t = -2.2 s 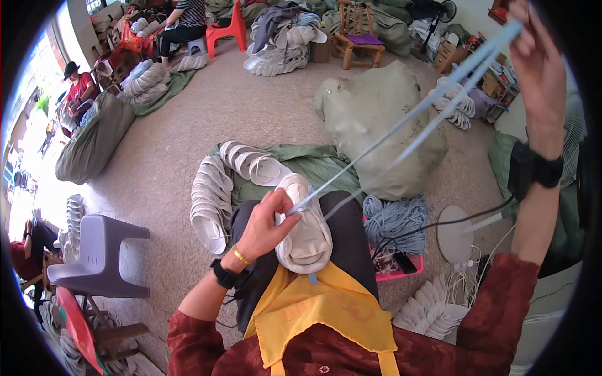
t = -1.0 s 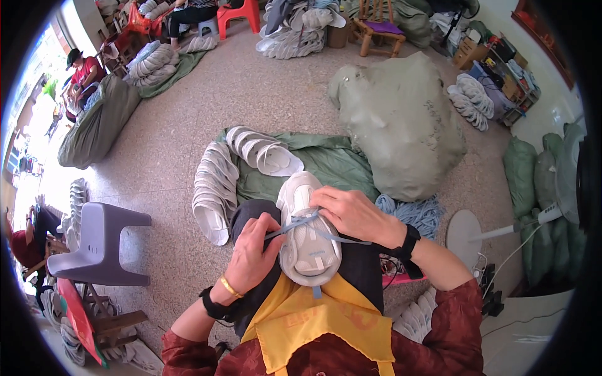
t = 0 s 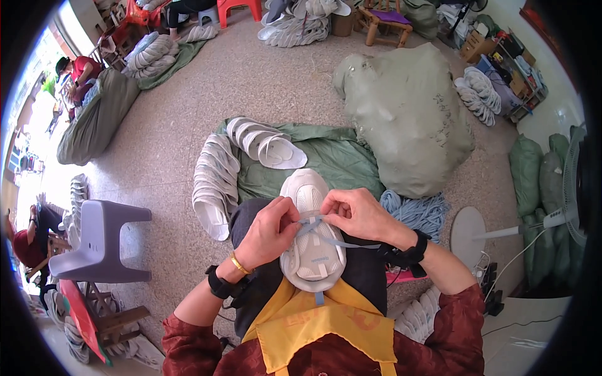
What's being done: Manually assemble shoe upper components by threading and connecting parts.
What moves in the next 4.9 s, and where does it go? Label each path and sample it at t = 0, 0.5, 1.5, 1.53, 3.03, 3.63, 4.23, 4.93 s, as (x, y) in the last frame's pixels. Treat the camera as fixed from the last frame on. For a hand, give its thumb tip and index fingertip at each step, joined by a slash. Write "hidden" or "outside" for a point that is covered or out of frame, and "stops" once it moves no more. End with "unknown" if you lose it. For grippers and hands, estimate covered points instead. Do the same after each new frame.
left hand: (297, 226)/(292, 219) (297, 219)/(292, 211) (288, 210)/(281, 204) (288, 209)/(280, 203) (281, 213)/(274, 204) (287, 220)/(283, 214) (295, 239)/(284, 233) (287, 240)/(277, 235)
right hand: (326, 218)/(327, 213) (330, 192)/(329, 195) (327, 182)/(325, 193) (327, 181)/(325, 193) (328, 243)/(335, 229) (367, 252)/(368, 250) (341, 210)/(342, 199) (332, 202)/(330, 198)

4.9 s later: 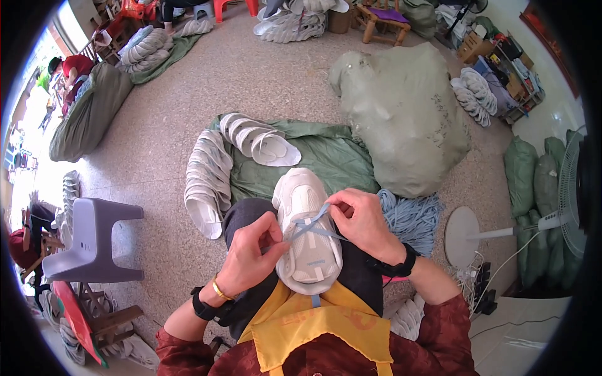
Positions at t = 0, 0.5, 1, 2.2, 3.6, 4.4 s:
light blue shoelace: (308, 225) (304, 224) (305, 222) (302, 228) (289, 246) (290, 245)
left hand: (285, 245)/(275, 240) (259, 261)/(250, 256) (237, 276)/(230, 274) (277, 250)/(273, 243) (132, 259)/(128, 261) (83, 267)/(84, 268)
right hand: (332, 205)/(330, 201) (325, 212)/(326, 207) (329, 220)/(331, 216) (315, 226)/(319, 221) (445, 232)/(444, 228) (486, 225)/(485, 222)

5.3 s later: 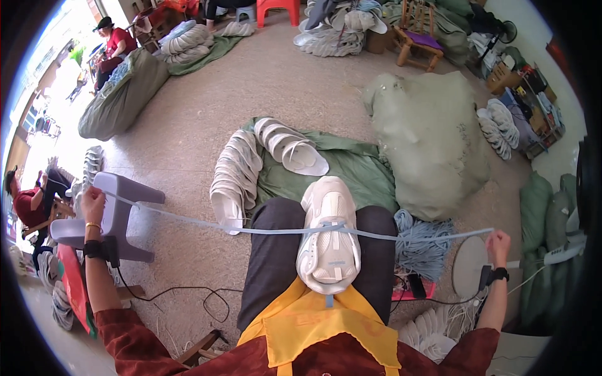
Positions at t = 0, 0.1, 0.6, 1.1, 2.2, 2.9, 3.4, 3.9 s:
light blue shoelace: (329, 228) (330, 228) (335, 223) (342, 216) (336, 214) stops
left hand: (100, 192)/(100, 192) (108, 189)/(108, 192) (289, 266)/(282, 268) (310, 225)/(308, 223) (313, 215)/(309, 214) (311, 216)/(309, 214) (319, 215)/(321, 211) (319, 214)/(311, 209)
right hand: (491, 234)/(489, 239) (487, 226)/(485, 229) (369, 245)/(366, 247) (364, 213)/(361, 209) (354, 213)/(356, 210) (351, 214)/(355, 209) (352, 212)/(357, 207) (354, 211)/(360, 206)

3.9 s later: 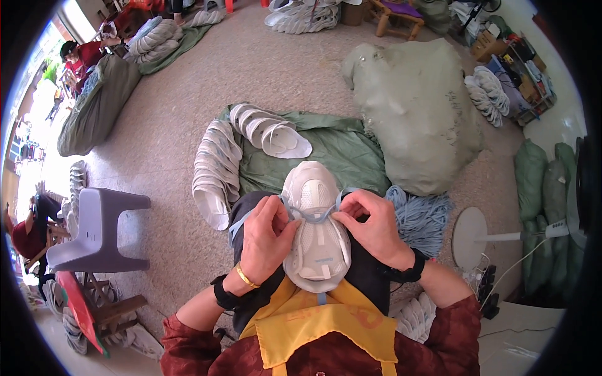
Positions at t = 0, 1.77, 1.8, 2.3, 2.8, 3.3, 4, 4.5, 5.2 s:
light blue shoelace: (314, 217) (313, 223) (312, 223) (296, 226) (293, 227) (329, 229) (311, 256) (284, 273) (290, 289)
left hand: (294, 221)/(284, 218) (309, 244)/(288, 228) (306, 244)/(287, 228) (291, 243)/(287, 229) (285, 242)/(289, 228) (314, 242)/(308, 236) (320, 252)/(313, 252) (213, 270)/(216, 274) (95, 292)/(100, 297)
right hand: (337, 214)/(344, 206) (339, 240)/(336, 233) (341, 241)/(336, 235) (304, 244)/(306, 237) (295, 236)/(301, 231) (358, 231)/(368, 232) (320, 258)/(326, 260) (377, 264)/(383, 269) (475, 227)/(475, 238)

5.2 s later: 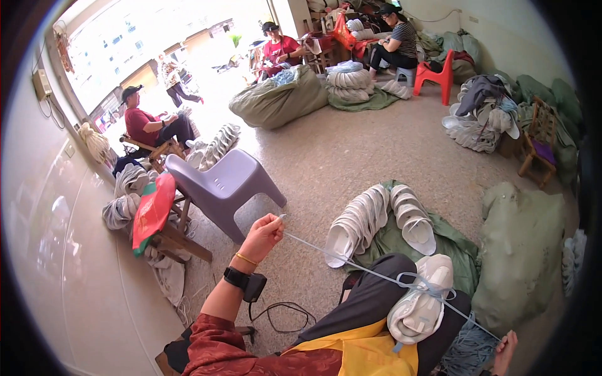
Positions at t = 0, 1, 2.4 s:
light blue shoelace: (426, 290) (436, 273) (443, 269)
left hand: (278, 217)/(278, 223) (405, 261)/(403, 256) (429, 253)/(421, 257)
right hand: (512, 330)/(509, 338) (457, 292)/(456, 290) (462, 296)/(462, 297)

